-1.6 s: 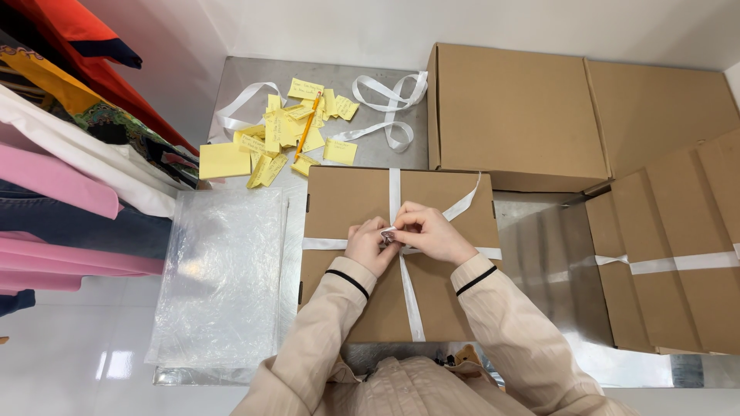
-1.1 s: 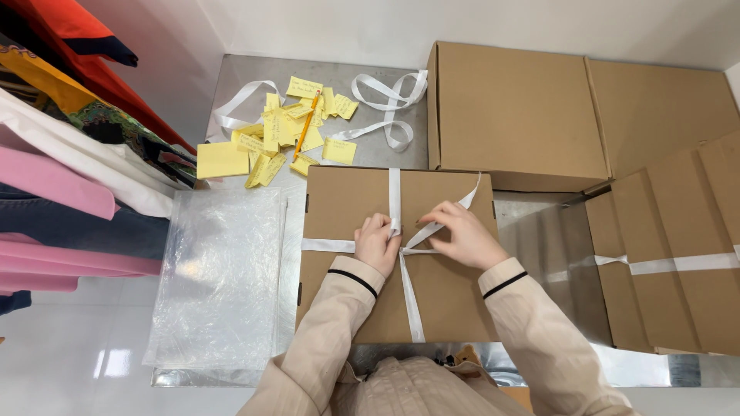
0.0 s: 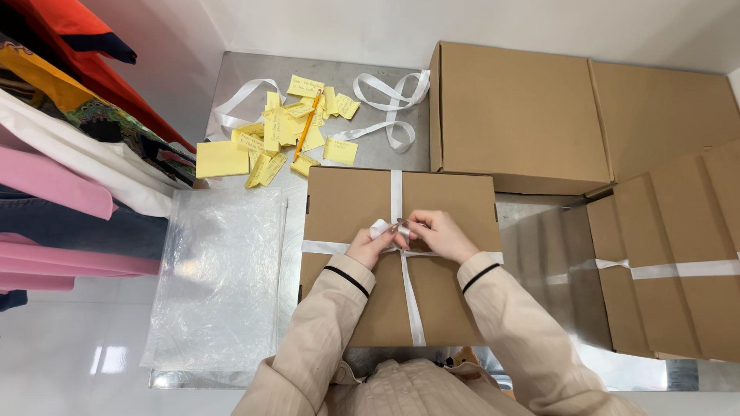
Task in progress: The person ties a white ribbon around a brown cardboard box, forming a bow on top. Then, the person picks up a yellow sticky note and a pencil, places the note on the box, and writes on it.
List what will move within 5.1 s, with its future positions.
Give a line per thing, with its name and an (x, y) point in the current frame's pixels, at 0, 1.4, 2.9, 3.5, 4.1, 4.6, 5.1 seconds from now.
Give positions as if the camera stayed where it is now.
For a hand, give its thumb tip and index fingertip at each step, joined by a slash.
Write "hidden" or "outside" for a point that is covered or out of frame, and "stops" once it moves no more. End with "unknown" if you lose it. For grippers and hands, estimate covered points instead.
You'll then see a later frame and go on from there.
left hand: (404, 228)/(413, 244) (386, 228)/(385, 249) (390, 238)/(386, 237) (390, 246)/(385, 240) (390, 248)/(386, 241) (392, 242)/(395, 236) (396, 251)/(399, 248)
right hand: (408, 225)/(409, 234) (413, 230)/(406, 238) (402, 247)/(400, 232) (404, 241)/(401, 241) (407, 233)/(403, 235) (405, 244)/(401, 243) (404, 247)/(398, 245)

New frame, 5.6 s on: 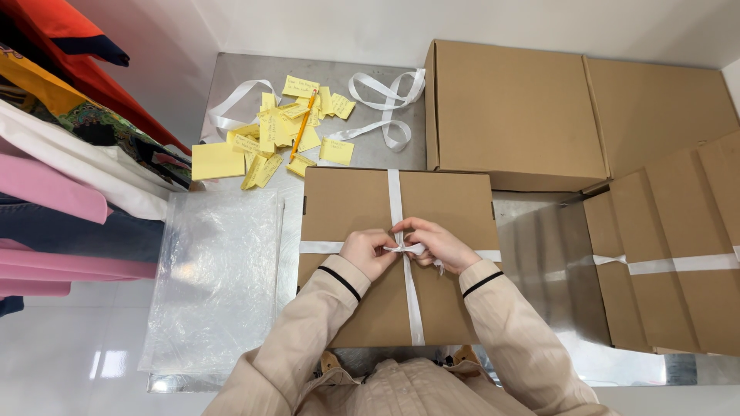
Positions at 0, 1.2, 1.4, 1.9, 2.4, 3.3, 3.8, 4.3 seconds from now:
left hand: (396, 253)/(395, 251) (400, 244)/(398, 249) (399, 243)/(399, 248) (388, 235)/(390, 238) (379, 240)/(376, 243) (361, 249)/(354, 234) (350, 260)/(329, 229) (328, 256)/(308, 228)
right hand: (410, 239)/(395, 231) (408, 261)/(407, 253) (404, 258)/(407, 253) (420, 254)/(420, 262) (434, 257)/(435, 266) (421, 256)/(413, 231) (401, 278)/(397, 242) (421, 239)/(414, 208)

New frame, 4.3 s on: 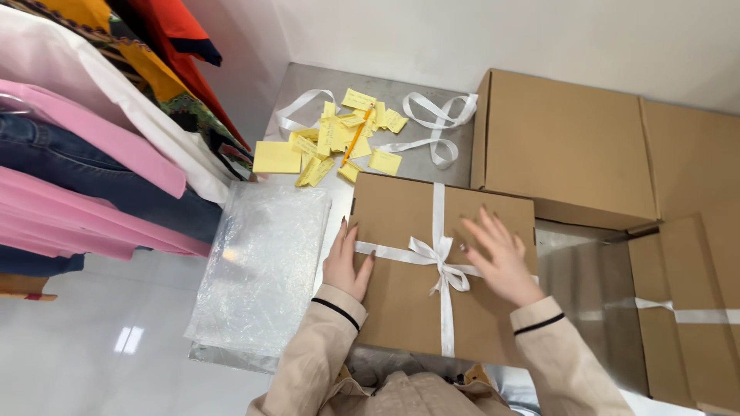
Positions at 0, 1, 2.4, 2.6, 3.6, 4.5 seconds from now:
yellow sticky note pad: (277, 157) (279, 151) (281, 162) (280, 163) (307, 206) (401, 274)
yellow pencil: (356, 136) (356, 136) (359, 134) (362, 137) (368, 129) (371, 140)
left hand: (372, 255)/(356, 226) (279, 164)/(256, 142) (282, 164)/(263, 150) (276, 157)/(266, 148) (292, 196)/(284, 188) (358, 183)/(347, 179)
right hand: (465, 250)/(461, 221) (377, 177)/(381, 168) (344, 147)/(352, 151) (349, 150)/(355, 155) (367, 131)/(372, 140) (377, 153)/(375, 158)

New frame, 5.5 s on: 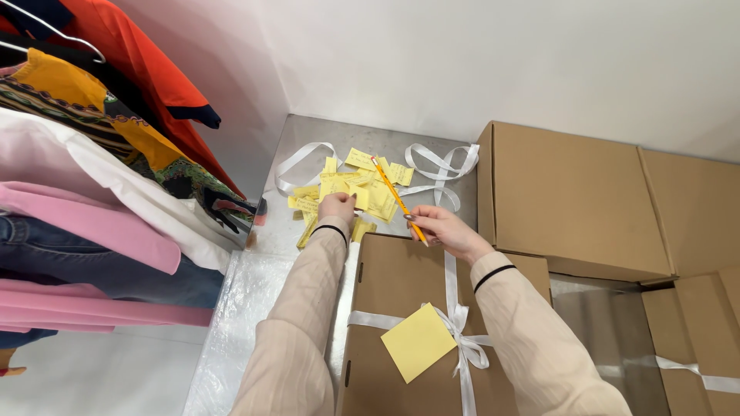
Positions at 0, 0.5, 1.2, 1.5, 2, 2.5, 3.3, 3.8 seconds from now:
yellow pencil: (399, 201) (440, 218) (495, 329) (485, 332) (462, 314) (464, 337) (447, 343) (443, 342)
left hand: (355, 199)/(356, 204) (369, 202)/(343, 204) (415, 394)/(386, 346) (416, 393)/(386, 345) (417, 394)/(388, 345) (416, 397)/(386, 347) stops
right hand: (411, 220)/(409, 226) (452, 242)/(444, 242) (468, 320)/(464, 331) (461, 322)/(445, 325) (423, 317)/(424, 324) (407, 329)/(408, 333) (391, 335)/(404, 357) (389, 335)/(403, 353)

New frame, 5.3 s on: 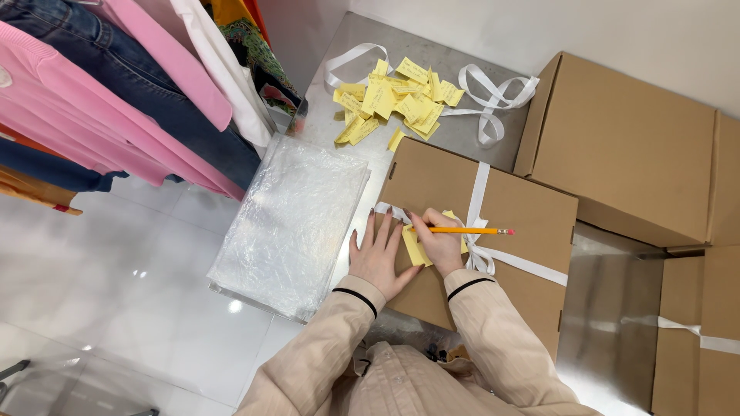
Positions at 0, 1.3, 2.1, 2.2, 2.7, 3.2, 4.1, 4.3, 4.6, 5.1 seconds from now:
yellow pencil: (462, 230) (466, 228) (472, 225) (478, 220) (476, 228) (472, 219) (468, 218) (475, 215) (472, 218) (468, 217)
right hand: (409, 215)/(419, 234) (416, 213)/(424, 234) (421, 211)/(426, 231) (426, 204)/(429, 223) (419, 209)/(418, 210) (416, 207)/(425, 226) stops

